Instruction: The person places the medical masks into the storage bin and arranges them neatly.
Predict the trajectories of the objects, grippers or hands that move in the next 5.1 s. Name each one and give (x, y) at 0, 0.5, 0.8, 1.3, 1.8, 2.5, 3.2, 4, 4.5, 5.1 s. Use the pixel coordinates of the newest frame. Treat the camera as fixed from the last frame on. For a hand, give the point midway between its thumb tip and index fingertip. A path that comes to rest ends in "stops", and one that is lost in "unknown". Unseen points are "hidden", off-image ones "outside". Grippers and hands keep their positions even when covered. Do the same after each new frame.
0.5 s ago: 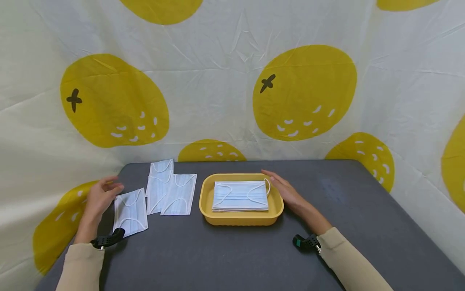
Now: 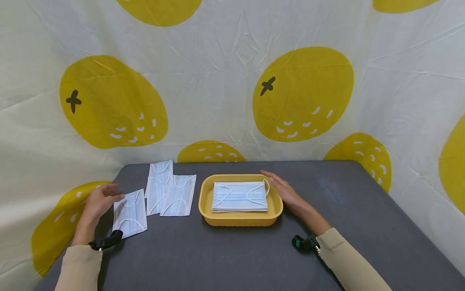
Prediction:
light blue medical mask: (130, 213) (130, 213) (130, 215) (128, 209) (128, 203) (124, 194) (135, 187) (147, 182) (153, 181) (161, 182)
left hand: (123, 192) (121, 195) (124, 202) (125, 199) (125, 196) (122, 184) (133, 177) (144, 172) (151, 171) (159, 171)

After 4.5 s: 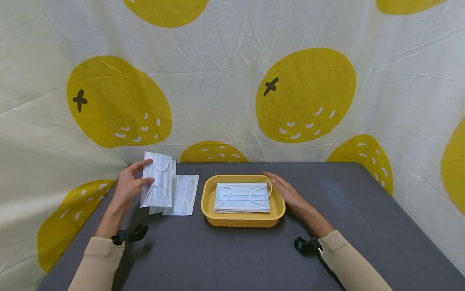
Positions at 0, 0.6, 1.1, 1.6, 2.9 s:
light blue medical mask: (157, 180) (164, 181) (169, 180) (174, 179) (190, 183)
left hand: (154, 171) (162, 170) (167, 169) (173, 168) (190, 172)

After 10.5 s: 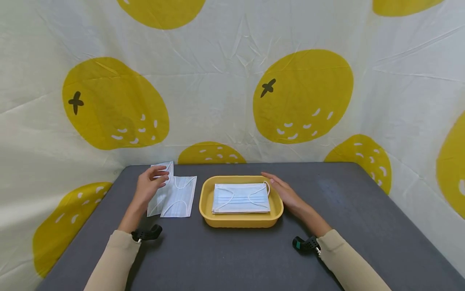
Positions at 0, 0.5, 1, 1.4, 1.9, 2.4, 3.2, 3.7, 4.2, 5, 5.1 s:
light blue medical mask: (159, 196) (159, 196) (159, 196) (158, 194) (155, 193) (154, 192) (148, 184) (150, 180) (158, 176) (172, 176) (174, 176)
left hand: (171, 172) (155, 183) (154, 188) (152, 189) (152, 187) (152, 189) (143, 180) (146, 176) (154, 172) (168, 170) (170, 170)

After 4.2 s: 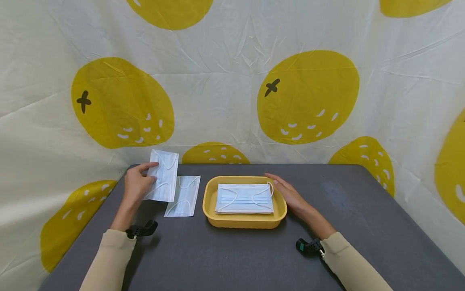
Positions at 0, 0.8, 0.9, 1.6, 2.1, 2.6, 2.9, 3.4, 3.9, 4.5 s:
light blue medical mask: (162, 175) (176, 175) (178, 175) (189, 174) (203, 174) (222, 176) (230, 178) (240, 181) (242, 189) (245, 196)
left hand: (158, 171) (172, 170) (174, 169) (185, 168) (200, 168) (221, 168) (231, 171) (243, 174) (250, 182) (253, 190)

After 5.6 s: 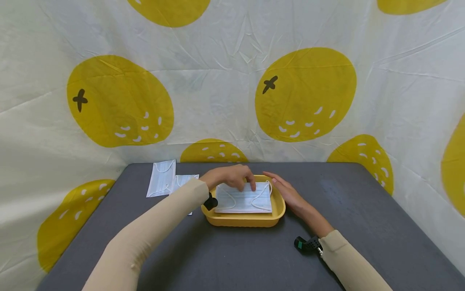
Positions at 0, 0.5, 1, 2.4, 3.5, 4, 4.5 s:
left hand: (252, 190) (253, 189) (254, 181) (179, 166) (154, 182) (151, 184) (150, 186)

